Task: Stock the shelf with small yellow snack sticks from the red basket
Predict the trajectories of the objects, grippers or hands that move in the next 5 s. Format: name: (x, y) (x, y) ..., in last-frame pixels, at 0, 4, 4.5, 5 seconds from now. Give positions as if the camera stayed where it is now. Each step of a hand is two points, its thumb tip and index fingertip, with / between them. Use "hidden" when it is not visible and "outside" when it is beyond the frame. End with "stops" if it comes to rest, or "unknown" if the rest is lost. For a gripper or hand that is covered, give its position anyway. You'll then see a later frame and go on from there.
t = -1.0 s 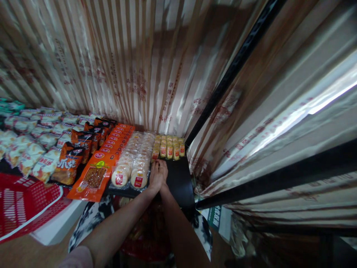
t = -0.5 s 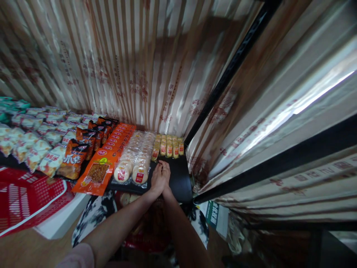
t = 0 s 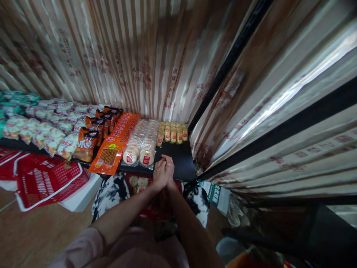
small yellow snack stick packet: hidden (150, 194) (154, 193) (158, 192)
left hand: (166, 167)/(169, 163) (150, 200)/(147, 193) (154, 197)/(153, 195) (157, 196)/(155, 196)
right hand: (164, 162)/(159, 158) (153, 193)/(154, 196) (159, 191)/(159, 193) (162, 191)/(163, 190)

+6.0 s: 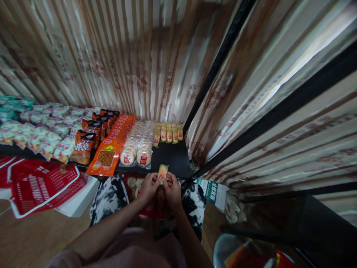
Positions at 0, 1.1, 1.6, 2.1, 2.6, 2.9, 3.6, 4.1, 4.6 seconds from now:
small yellow snack stick packet: (162, 173) (165, 158) (165, 151) (165, 144) (164, 140) stops
left hand: (160, 179)/(160, 177) (162, 163)/(160, 158) (163, 157)/(163, 154) (164, 151)/(167, 147) (165, 148)/(168, 143) (166, 146)/(170, 142) (165, 147)/(169, 142) (163, 154)/(166, 152) (163, 169)/(166, 167)
right hand: (164, 179)/(165, 173) (166, 165)/(167, 159) (165, 158)/(167, 151) (165, 152)/(167, 145) (165, 148)/(166, 141) (165, 147)/(164, 141) (165, 149)/(164, 142) (165, 155)/(162, 149) (165, 168)/(161, 162)

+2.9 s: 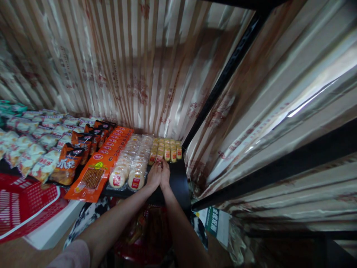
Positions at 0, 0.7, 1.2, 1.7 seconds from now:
left hand: (161, 168)/(166, 162) (160, 169)/(165, 162) (158, 177)/(161, 173) (156, 196)/(160, 193)
right hand: (161, 167)/(160, 159) (160, 168)/(160, 160) (160, 177)/(158, 169) (158, 194)/(155, 186)

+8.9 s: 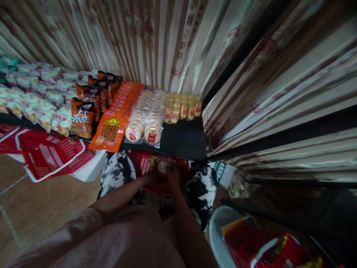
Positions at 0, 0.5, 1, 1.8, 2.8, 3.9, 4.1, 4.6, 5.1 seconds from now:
clear pack of round white rice crackers: (163, 167) (164, 165) (162, 166) (157, 168) (158, 172) (152, 151) (152, 144) (153, 140) (152, 138)
right hand: (169, 166)/(168, 164) (169, 166)/(169, 163) (167, 167)/(166, 165) (163, 175)/(162, 171) (168, 173)/(170, 166) (155, 153)/(155, 148) (157, 147)/(156, 143) (158, 143)/(157, 138) (158, 142)/(158, 135)

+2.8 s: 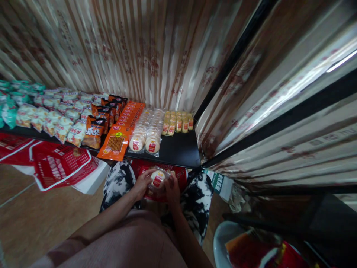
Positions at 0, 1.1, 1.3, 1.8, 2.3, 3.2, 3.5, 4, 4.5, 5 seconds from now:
clear pack of round white rice crackers: (158, 179) (152, 159) (153, 153) (153, 150) (153, 148) (147, 147) (149, 145) (152, 144) stops
left hand: (154, 182)/(156, 171) (146, 166)/(147, 158) (146, 166)/(151, 157) (148, 162)/(154, 154) (148, 160)/(153, 154) (143, 159)/(146, 151) (139, 157)/(141, 150) (134, 154)/(128, 145) (138, 149)/(132, 141) (139, 146)/(135, 137)
right hand: (166, 179)/(168, 174) (155, 160)/(155, 157) (156, 156)/(156, 153) (157, 152)/(157, 148) (157, 152)/(158, 145) (150, 149)/(151, 146) (152, 146)/(153, 143) (140, 148)/(139, 143) (149, 145)/(155, 134) (149, 145)/(155, 135)

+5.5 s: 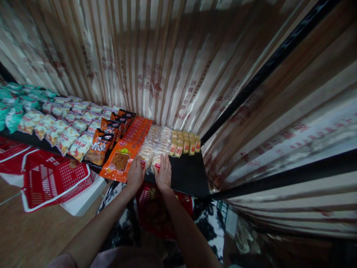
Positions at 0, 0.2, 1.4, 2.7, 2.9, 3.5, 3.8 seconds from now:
right hand: (155, 166)/(162, 155) (155, 166)/(162, 155) (157, 168)/(164, 158) (164, 195)/(161, 192) (164, 206)/(161, 207) unknown

